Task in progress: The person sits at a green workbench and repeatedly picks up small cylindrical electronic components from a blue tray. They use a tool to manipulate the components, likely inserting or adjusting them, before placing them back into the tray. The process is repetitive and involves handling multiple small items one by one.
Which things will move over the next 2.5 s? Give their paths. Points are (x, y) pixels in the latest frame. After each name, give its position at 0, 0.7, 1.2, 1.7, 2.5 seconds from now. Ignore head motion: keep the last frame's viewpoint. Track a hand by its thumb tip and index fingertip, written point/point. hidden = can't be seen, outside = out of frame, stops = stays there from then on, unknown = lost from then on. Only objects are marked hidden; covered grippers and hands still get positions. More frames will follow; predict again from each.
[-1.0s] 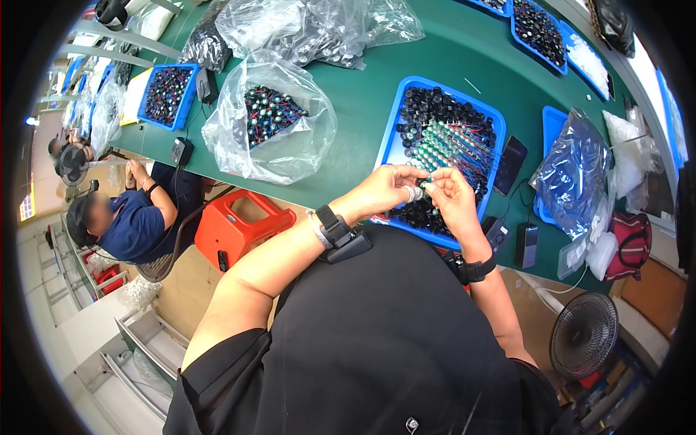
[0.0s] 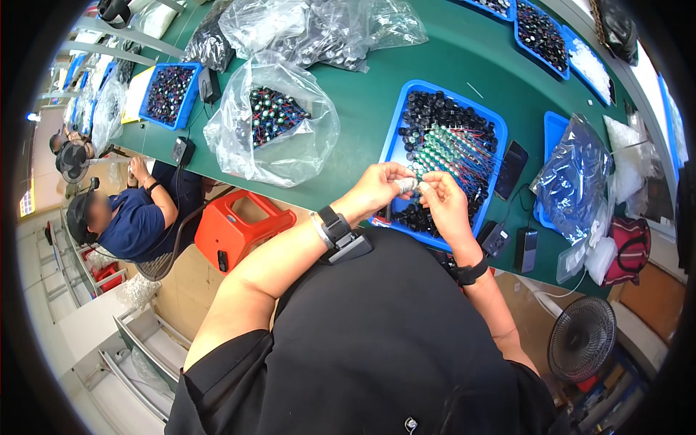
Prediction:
left hand: (412, 181)/(413, 177) (336, 153)/(336, 149) (360, 167)/(360, 150) (354, 160)/(351, 138) (397, 186)/(397, 174)
right hand: (424, 186)/(425, 179) (441, 200)/(441, 200) (441, 219)/(440, 216) (443, 219)/(440, 215) (435, 207)/(437, 201)

